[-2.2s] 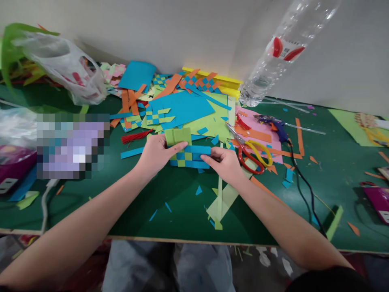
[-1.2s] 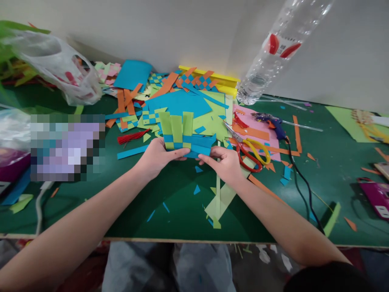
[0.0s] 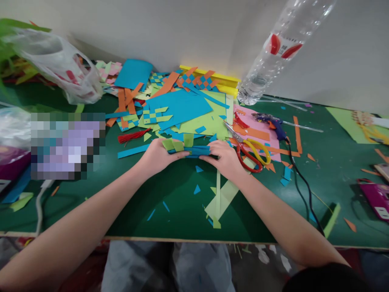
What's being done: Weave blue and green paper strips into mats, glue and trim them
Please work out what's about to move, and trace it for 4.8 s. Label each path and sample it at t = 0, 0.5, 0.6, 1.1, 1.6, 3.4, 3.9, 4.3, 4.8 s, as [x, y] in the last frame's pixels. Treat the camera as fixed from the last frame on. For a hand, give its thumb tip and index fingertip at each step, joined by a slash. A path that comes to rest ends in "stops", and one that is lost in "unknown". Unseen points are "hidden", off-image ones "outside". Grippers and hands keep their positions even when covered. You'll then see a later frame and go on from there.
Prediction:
right hand: [199, 157]/[201, 159] [199, 159]/[201, 157] [199, 158]/[201, 158] [200, 157]/[204, 158] [202, 155]/[204, 155] [205, 152]/[204, 151] [202, 154]/[200, 154] [201, 156]/[201, 155] [199, 161]/[206, 132]

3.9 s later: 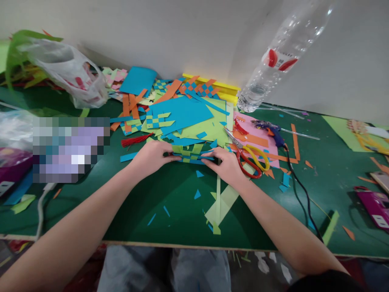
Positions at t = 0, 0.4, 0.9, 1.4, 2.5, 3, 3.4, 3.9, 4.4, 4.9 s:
blue and green woven paper mat: [191, 154] [191, 153] [192, 155] [193, 152] [184, 166] [184, 166] [183, 166] [191, 162] [193, 185] [194, 177]
right hand: [202, 159]/[201, 159] [201, 161]/[202, 160] [200, 166]/[207, 139] [207, 155]/[205, 154] [197, 166]/[196, 163] [198, 166]/[194, 162] [199, 166]/[194, 163] [205, 158]/[205, 163] [197, 166]/[198, 164] [203, 158]/[204, 160]

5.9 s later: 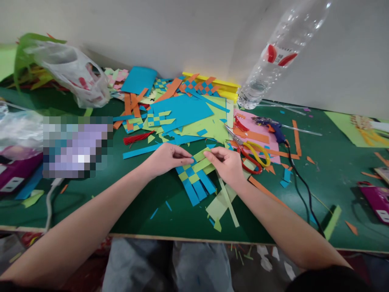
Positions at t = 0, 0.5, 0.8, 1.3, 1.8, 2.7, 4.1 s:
blue and green woven paper mat: [196, 173] [193, 152] [193, 152] [188, 158] [186, 156] [184, 154] [190, 154]
left hand: [195, 163]/[193, 160] [185, 144]/[182, 142] [189, 147]/[186, 140] [194, 153]/[192, 152] [193, 152]/[189, 151] [189, 146]/[186, 145] [190, 148]/[189, 146]
right hand: [205, 154]/[206, 158] [204, 154]/[205, 152] [205, 155]/[204, 154] [200, 160]/[198, 157] [202, 159]/[196, 159] [198, 164]/[201, 162] [203, 156]/[201, 154]

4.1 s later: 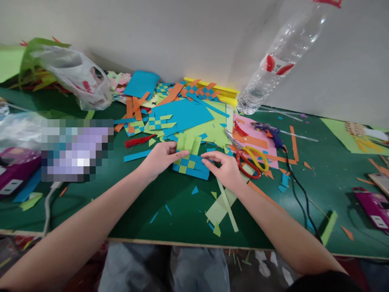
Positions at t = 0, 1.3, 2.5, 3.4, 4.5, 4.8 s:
blue and green woven paper mat: [190, 158] [199, 178] [200, 177] [199, 177] [198, 171] [198, 170]
left hand: [191, 152]/[189, 151] [198, 163]/[195, 165] [198, 166]/[196, 164] [198, 166]/[196, 164] [194, 161]/[191, 159] [193, 160]/[190, 159]
right hand: [203, 161]/[201, 158] [206, 156]/[207, 160] [207, 157]/[205, 158] [206, 156]/[205, 158] [206, 156]/[209, 154] [207, 155]/[210, 152]

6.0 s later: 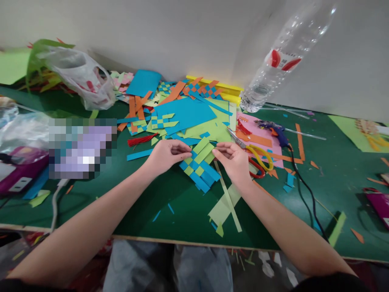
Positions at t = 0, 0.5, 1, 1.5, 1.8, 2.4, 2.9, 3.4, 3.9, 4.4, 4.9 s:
blue and green woven paper mat: [199, 165] [194, 165] [193, 167] [192, 163] [192, 161] [189, 161] [189, 160] [189, 163] [187, 163] [189, 163] [186, 163]
left hand: [194, 156]/[191, 153] [189, 157]/[188, 148] [190, 179]/[200, 159] [187, 173]/[195, 160] [185, 171]/[192, 159] [186, 177]/[194, 156] [181, 155]/[190, 152] [186, 158]/[187, 159] [185, 159]/[193, 154] [187, 160]/[185, 156] [189, 164]/[180, 157]
right hand: [214, 150]/[216, 146] [206, 161]/[206, 157] [193, 190]/[194, 170] [196, 184]/[194, 172] [196, 183]/[193, 171] [203, 176]/[195, 172] [196, 186]/[195, 182] [204, 169]/[209, 175] [192, 198]/[189, 186] [204, 164]/[204, 164] [198, 170]/[201, 163]

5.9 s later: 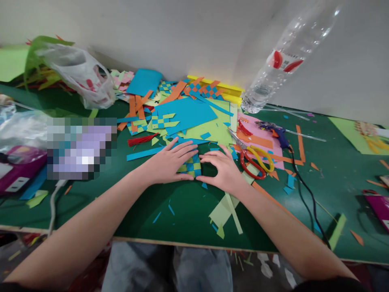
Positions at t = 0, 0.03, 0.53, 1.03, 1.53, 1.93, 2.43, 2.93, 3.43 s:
left hand: [194, 180]/[200, 153] [194, 179]/[200, 153] [189, 159]/[199, 152] [189, 171]/[183, 151] [188, 174]/[184, 152] [189, 175]/[186, 155] [188, 180]/[187, 169] [192, 178]/[191, 165] [191, 176]/[189, 170]
right hand: [196, 178]/[200, 164] [196, 178]/[199, 164] [200, 168]/[202, 163] [199, 170]/[201, 161] [197, 174]/[197, 162] [197, 175]/[199, 161] [196, 178]/[199, 163] [203, 165]/[204, 165] [199, 170]/[201, 167]

